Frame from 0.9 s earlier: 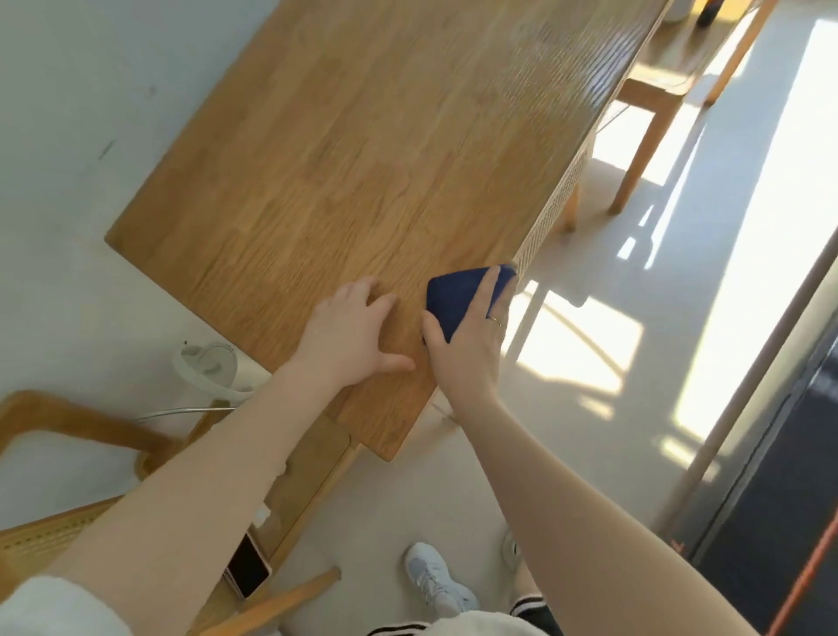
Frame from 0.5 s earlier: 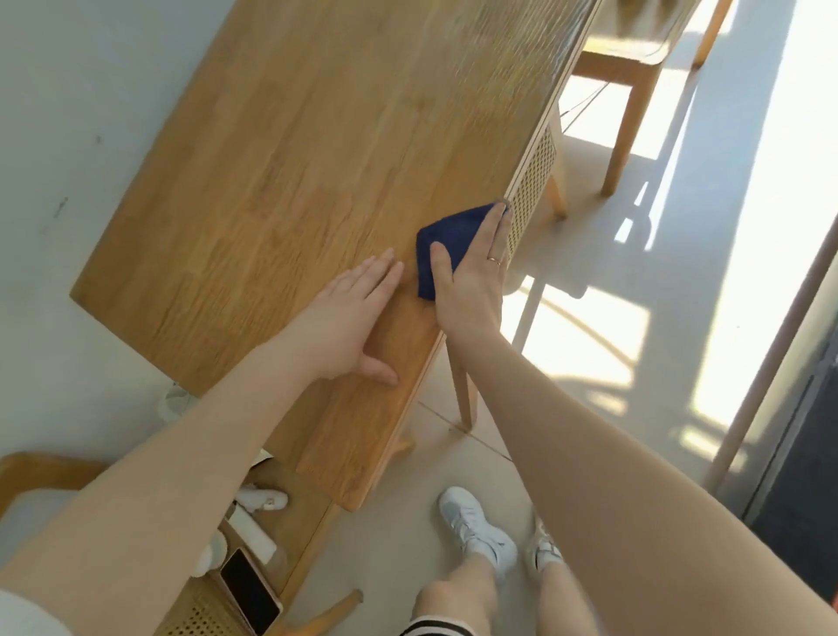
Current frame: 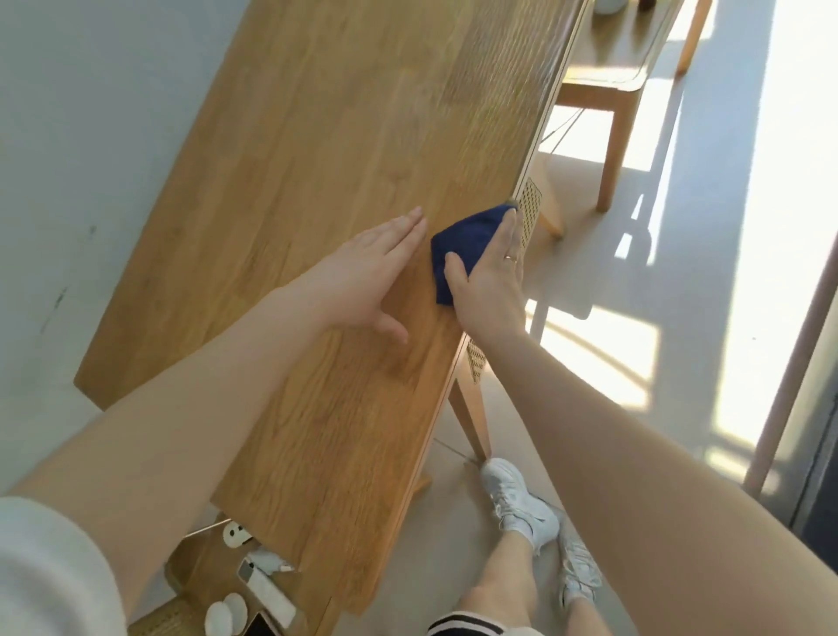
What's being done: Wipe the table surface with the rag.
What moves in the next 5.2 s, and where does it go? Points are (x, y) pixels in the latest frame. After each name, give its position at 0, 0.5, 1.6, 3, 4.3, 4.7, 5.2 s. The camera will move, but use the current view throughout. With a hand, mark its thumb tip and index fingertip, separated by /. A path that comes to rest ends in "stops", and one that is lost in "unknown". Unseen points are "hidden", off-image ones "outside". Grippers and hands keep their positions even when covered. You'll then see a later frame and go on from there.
dark blue rag: (467, 247) (514, 122) (551, 30) outside outside outside outside
left hand: (415, 340)/(424, 212) (449, 257)/(457, 129) (485, 94)/(463, 25) (515, 19)/outside (515, 16)/outside outside outside
right hand: (453, 251)/(516, 207) (502, 124)/(565, 73) (535, 34)/outside outside outside outside outside

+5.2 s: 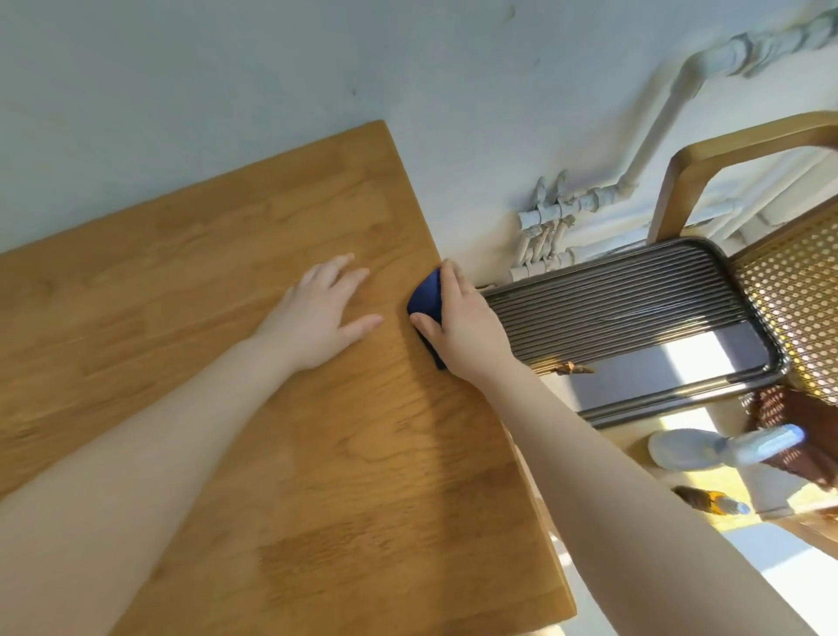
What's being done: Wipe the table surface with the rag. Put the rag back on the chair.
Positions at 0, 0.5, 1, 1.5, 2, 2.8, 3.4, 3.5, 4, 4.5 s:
dark blue rag: (428, 308) (415, 263) (398, 213) (383, 156) (417, 237) (491, 446) outside outside outside outside
left hand: (380, 314)/(367, 262) (399, 286)/(372, 185) (404, 286)/(373, 179) (404, 286)/(372, 178) (404, 287)/(369, 180) (409, 421)/(385, 338) outside outside outside outside
right hand: (411, 308)/(446, 252) (402, 266)/(423, 215) (391, 209)/(408, 182) (378, 160)/(386, 130) (421, 245)/(410, 200) (493, 455)/(489, 383) outside outside outside outside

